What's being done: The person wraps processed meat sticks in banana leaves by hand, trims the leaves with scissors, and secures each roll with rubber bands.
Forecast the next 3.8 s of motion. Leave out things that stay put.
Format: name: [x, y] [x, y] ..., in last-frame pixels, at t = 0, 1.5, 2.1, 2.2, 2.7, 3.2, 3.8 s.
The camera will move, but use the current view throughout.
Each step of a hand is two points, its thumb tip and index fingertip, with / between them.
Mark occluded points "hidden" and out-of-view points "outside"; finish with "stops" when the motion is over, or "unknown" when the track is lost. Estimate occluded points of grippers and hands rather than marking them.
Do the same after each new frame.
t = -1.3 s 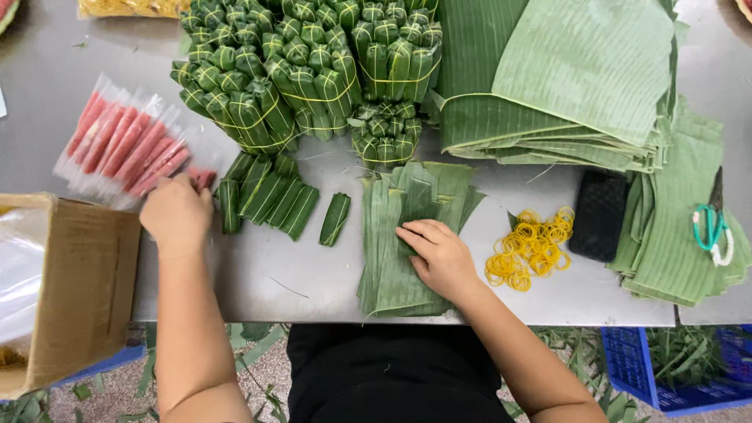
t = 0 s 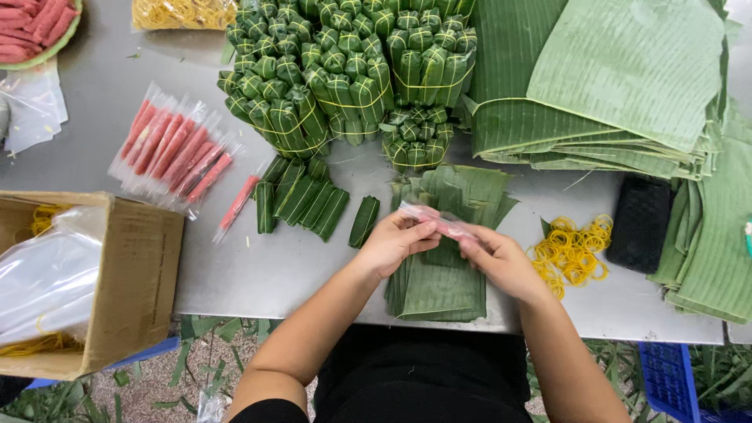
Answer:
banana leaf wrapper roll: [444, 249] [444, 249] [447, 252] [450, 257] [448, 235] [447, 238] [448, 205]
small dark banana leaf piece: [444, 250] [447, 228] [437, 235] [437, 251] hidden hidden hidden
left hand: [427, 223]/[432, 215] [442, 241]/[442, 224] [429, 309]/[434, 292] [429, 310]/[430, 300] [448, 240]/[444, 224] [440, 245]/[439, 232] [445, 208]/[442, 196]
right hand: [464, 246]/[453, 229] [455, 242]/[455, 225] [450, 256]/[448, 234] [451, 275]/[446, 250] [453, 258]/[459, 245] [452, 252]/[453, 234] [457, 220]/[454, 202]

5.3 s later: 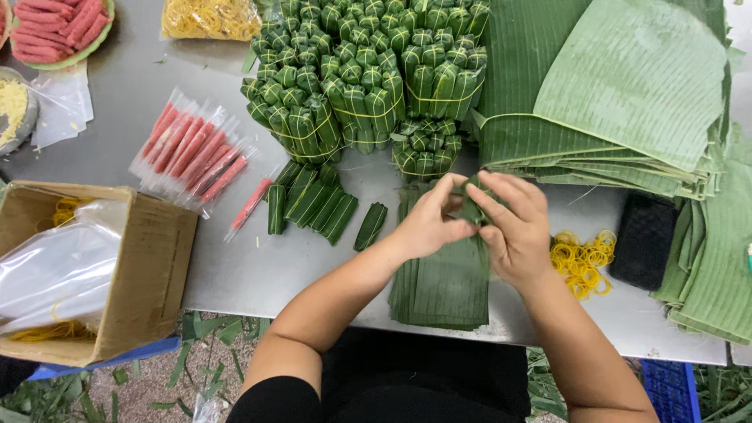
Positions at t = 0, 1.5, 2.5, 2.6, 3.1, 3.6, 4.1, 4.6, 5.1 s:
banana leaf wrapper roll: [470, 206] [483, 222] [470, 238] [456, 221] [462, 243] [455, 211] [411, 175] [464, 233] [445, 273]
yellow rubber band: hidden hidden [506, 245] [493, 233] [493, 221] [461, 239] [450, 232] [464, 233] [447, 273]
left hand: [475, 228]/[472, 190] [480, 256]/[476, 184] [461, 272]/[478, 206] [449, 255]/[459, 196] [453, 277]/[468, 215] [457, 249]/[445, 182] [429, 194]/[411, 152] [469, 270]/[460, 190] [427, 319]/[467, 233]
right hand: [479, 225]/[475, 189] [535, 193]/[497, 188] [510, 235]/[502, 238] [508, 226]/[498, 226] [526, 216]/[529, 232] [473, 276]/[470, 271] [483, 299]/[476, 290] [478, 258]/[458, 240] [476, 246]/[458, 250]

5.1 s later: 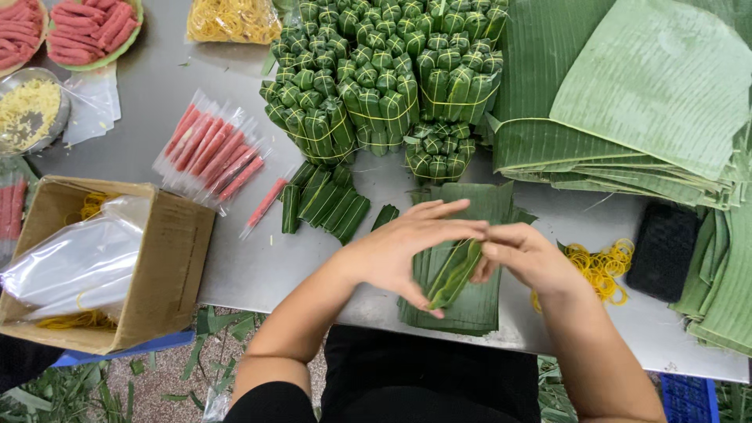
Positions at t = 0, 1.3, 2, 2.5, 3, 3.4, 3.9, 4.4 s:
banana leaf wrapper roll: [455, 273] hidden [371, 218] stops
large pale banana leaf: [652, 85] [504, 164] [410, 137] [463, 118] [467, 126] [503, 219] [502, 217] [446, 204]
left hand: [435, 317]/[477, 232] [426, 177]/[437, 177] [419, 160]/[426, 144] [469, 152]/[479, 127] [461, 155]/[466, 145] [466, 220]/[483, 221] [458, 232]/[461, 206] [430, 187]/[428, 174]
right hand: [486, 247]/[469, 251] [541, 226]/[528, 234] [517, 256]/[501, 255] [425, 287]/[420, 256] [576, 390]/[574, 384] [543, 254]/[554, 253] [535, 241]/[543, 235] [555, 256]/[538, 265]

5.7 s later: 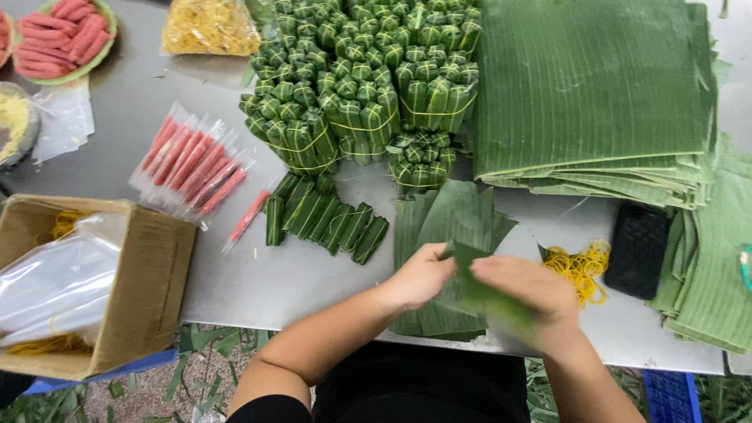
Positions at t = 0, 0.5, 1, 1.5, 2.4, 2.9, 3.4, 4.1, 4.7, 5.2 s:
pink meat stick in plastic sleeve: [248, 216] [248, 216] [248, 216] [255, 205] [448, 263] [452, 271] hidden hidden hidden hidden
small dark banana leaf piece: [488, 288] [465, 327] [442, 298] [448, 257] [448, 257] [450, 260] [459, 257] [446, 258] [446, 278] hidden
banana leaf wrapper roll: [456, 229] [456, 229] [456, 229] [456, 229] [456, 229] [456, 229] [456, 229] [464, 252] [454, 279] [454, 274]
left hand: [470, 258]/[485, 256] [481, 320]/[481, 310] [431, 342]/[460, 313] [250, 208]/[238, 205] [425, 251]/[432, 264] [442, 293]/[440, 271] [447, 278]/[449, 263] [438, 341]/[442, 321] [446, 287]/[450, 271] [443, 288]/[439, 274]
right hand: [488, 304]/[483, 274] [477, 289]/[498, 294] [494, 267]/[480, 247] [442, 290]/[430, 265] [478, 272]/[471, 288] [454, 293]/[456, 272] [463, 283]/[466, 261] [458, 275]/[457, 254] [456, 297]/[459, 275] [456, 291]/[459, 273]

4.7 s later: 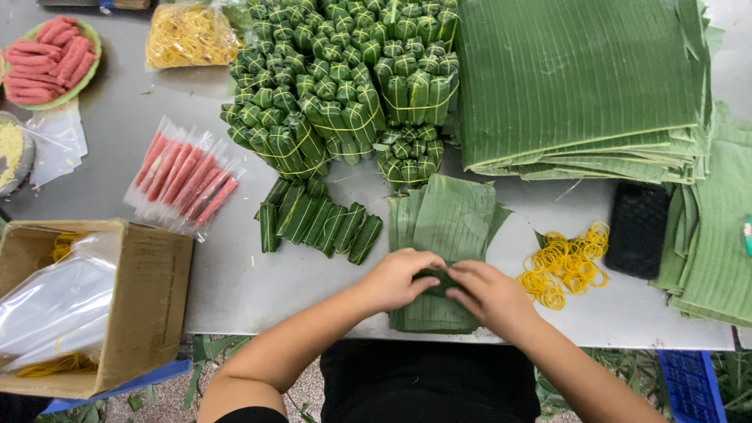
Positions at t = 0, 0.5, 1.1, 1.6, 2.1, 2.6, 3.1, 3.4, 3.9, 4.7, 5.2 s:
banana leaf wrapper roll: [444, 276] [446, 272] [442, 239] [445, 210] [464, 248] [468, 254] [465, 248] [479, 273] [476, 254] [493, 291] [495, 287]
left hand: [439, 284]/[443, 267] [437, 285]/[432, 271] [435, 243]/[430, 232] [439, 227]/[436, 196] [468, 259]/[477, 233] [474, 279]/[473, 205] [468, 282]/[475, 222] [467, 286]/[488, 242] [479, 299]/[477, 226] [492, 327]/[497, 253] [483, 326]/[496, 248]
right hand: [451, 294]/[452, 270] [451, 287]/[452, 269] [449, 253]/[448, 236] [454, 226]/[451, 203] [479, 241]/[465, 214] [461, 298]/[466, 240] [465, 288]/[466, 241] [473, 287]/[465, 269] [489, 271]/[490, 240] [530, 256]/[518, 246] [566, 257]/[565, 254]

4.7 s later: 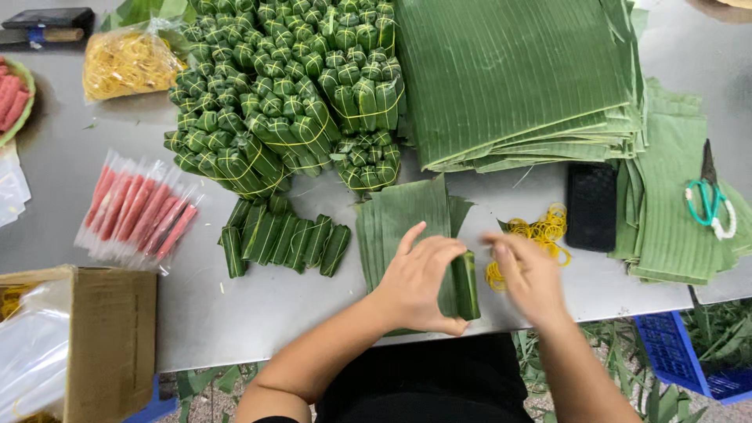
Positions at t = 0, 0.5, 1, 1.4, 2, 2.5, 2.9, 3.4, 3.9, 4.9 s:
banana leaf wrapper roll: [465, 284] [467, 281] [437, 255] [433, 240] [434, 252] [436, 276] [326, 252] [297, 230] stops
yellow rubber band: hidden [551, 256] [444, 250] [432, 237] [432, 252] [431, 276] [323, 253] [297, 231] stops
large dark green banana leaf: [511, 61] [511, 61] [511, 61] [511, 61] [511, 61] [511, 61] [511, 61] [511, 55] [474, 115] [443, 135]
left hand: [468, 320]/[462, 247] [459, 320]/[462, 242] [435, 296]/[426, 220] [421, 267]/[438, 210] [454, 286]/[408, 218] [436, 327]/[440, 233] [330, 291]/[314, 223] [345, 235]/[354, 207] [410, 175]/[422, 176] [383, 174]/[395, 167]
right hand: [498, 245]/[486, 237] [532, 241]/[531, 239] [470, 284]/[455, 272] [433, 287]/[439, 278] [457, 260]/[436, 219] [462, 244]/[441, 245] [462, 159]/[460, 146] [531, 145]/[521, 142] [505, 208]/[482, 180] [464, 211]/[427, 200]

